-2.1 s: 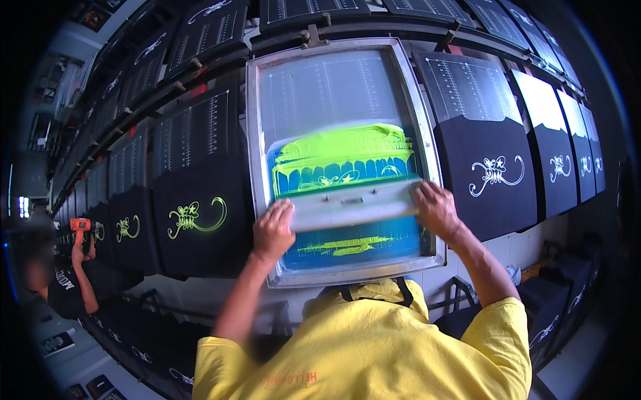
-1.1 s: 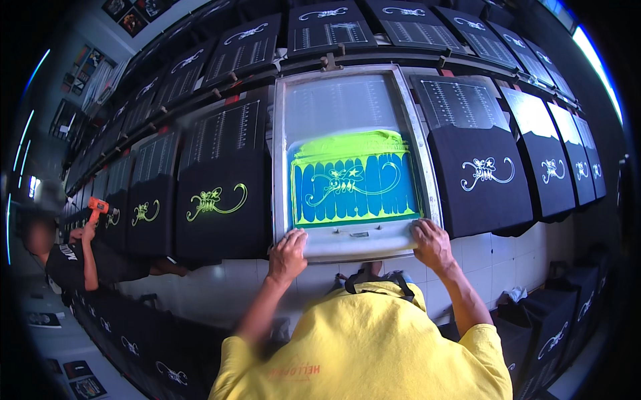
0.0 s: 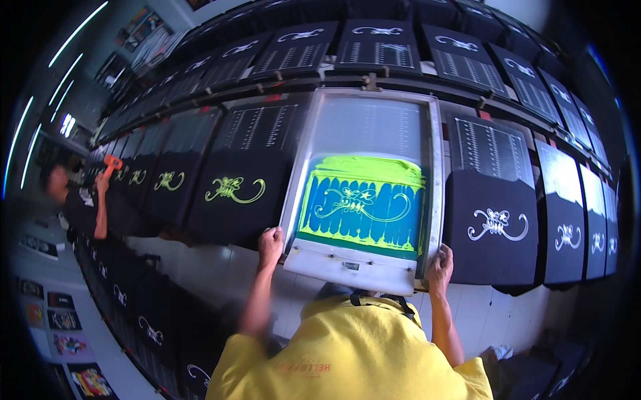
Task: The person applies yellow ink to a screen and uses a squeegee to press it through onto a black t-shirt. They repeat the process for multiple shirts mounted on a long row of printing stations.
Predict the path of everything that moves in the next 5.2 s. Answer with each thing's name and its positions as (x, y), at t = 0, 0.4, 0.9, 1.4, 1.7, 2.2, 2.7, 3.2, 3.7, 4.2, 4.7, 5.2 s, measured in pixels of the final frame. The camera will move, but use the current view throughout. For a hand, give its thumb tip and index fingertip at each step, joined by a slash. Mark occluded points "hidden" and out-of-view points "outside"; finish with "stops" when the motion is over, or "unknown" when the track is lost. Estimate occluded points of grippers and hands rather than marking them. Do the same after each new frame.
right hand: (438, 254)/(440, 245) (441, 252)/(441, 243) (445, 253)/(445, 246) (446, 255)/(448, 246) (449, 257)/(449, 251) (452, 258)/(452, 250) (452, 256)/(451, 248) (450, 255)/(449, 247) (449, 254)/(449, 246) (448, 256)/(448, 247) (447, 259)/(447, 251) (445, 259)/(444, 253)

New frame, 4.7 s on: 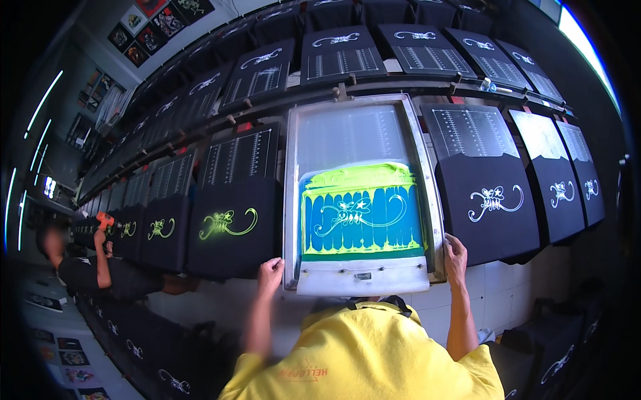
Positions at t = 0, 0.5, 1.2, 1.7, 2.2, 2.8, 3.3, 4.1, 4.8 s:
metal squeegee with green blade: (363, 276) (363, 276) (364, 274) (365, 262) (365, 185) (365, 185) (369, 264) (371, 272) (371, 272)
left hand: (282, 260)/(279, 258) (283, 260)/(280, 266) (307, 290)/(313, 292) (368, 287)/(376, 289) (369, 287)/(368, 301) (368, 287)/(367, 303) (368, 290)/(367, 302) (319, 289)/(322, 294) (285, 263)/(282, 263)
right hand: (447, 243)/(444, 236) (445, 244)/(443, 238) (400, 279)/(397, 260) (387, 270)/(382, 256) (387, 192)/(382, 184) (386, 192)/(382, 185) (392, 276)/(387, 263) (444, 247)/(449, 234) (446, 242)/(444, 239)

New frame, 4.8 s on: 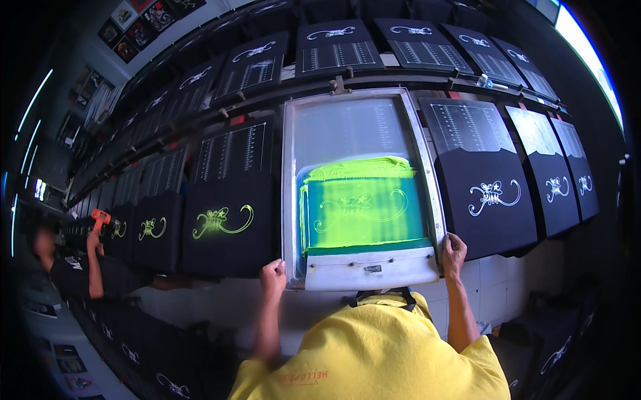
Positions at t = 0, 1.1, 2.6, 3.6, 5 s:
metal squeegee with green blade: (372, 269) (371, 247) (366, 239) (360, 197) (367, 274)
left hand: (283, 261)/(280, 261) (307, 257)/(315, 247) (300, 250)/(309, 238) (301, 204)/(309, 195) (313, 290)/(306, 264)
right hand: (447, 237)/(444, 233) (432, 248)/(429, 238) (427, 243)/(423, 230) (418, 193)/(415, 186) (426, 271)/(433, 250)

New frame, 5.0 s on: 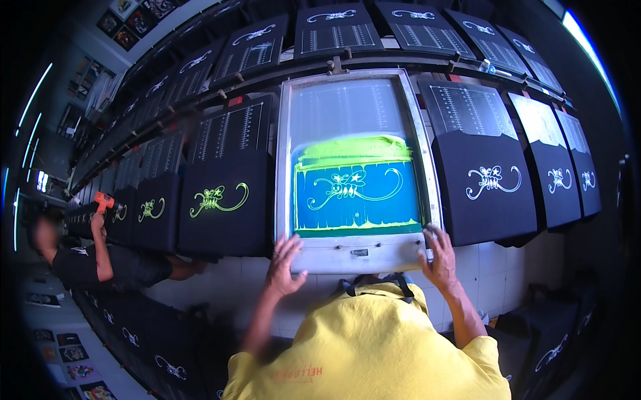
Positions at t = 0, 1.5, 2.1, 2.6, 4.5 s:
left hand: (305, 268)/(299, 241) (271, 233)/(275, 233) (272, 230)/(276, 230) (278, 227)/(280, 228) (280, 226)/(279, 231)
right hand: (420, 253)/(428, 232) (446, 218)/(443, 210) (456, 231)/(455, 219) (461, 233)/(461, 220) (461, 231)/(462, 219)

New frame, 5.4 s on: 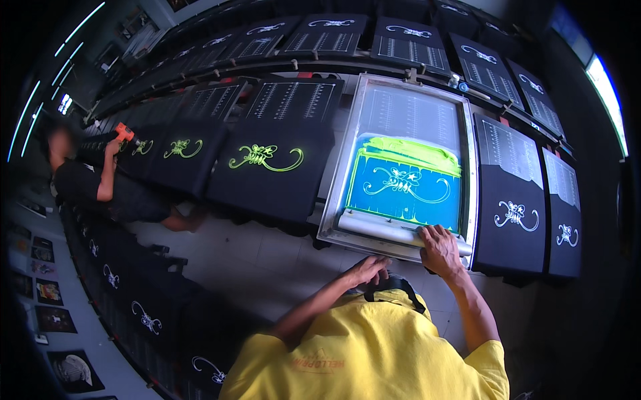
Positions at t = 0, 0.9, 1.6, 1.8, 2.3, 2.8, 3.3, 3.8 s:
metal squeegee with green blade: (403, 232) (418, 157) (407, 225) (402, 240) stops
left hand: (387, 260)/(390, 266) (392, 260)/(391, 273) (391, 262)/(389, 272) (393, 265)/(391, 272) (387, 270)/(390, 270) (319, 212)/(316, 211) (320, 214)/(317, 214) (345, 251)/(351, 234)
right hand: (425, 252)/(422, 232) (434, 167)/(434, 157) (423, 236)/(424, 224) (413, 261)/(418, 241) (440, 246)/(446, 229) (471, 239)/(471, 231) (469, 242)/(468, 233) (442, 274)/(448, 245)

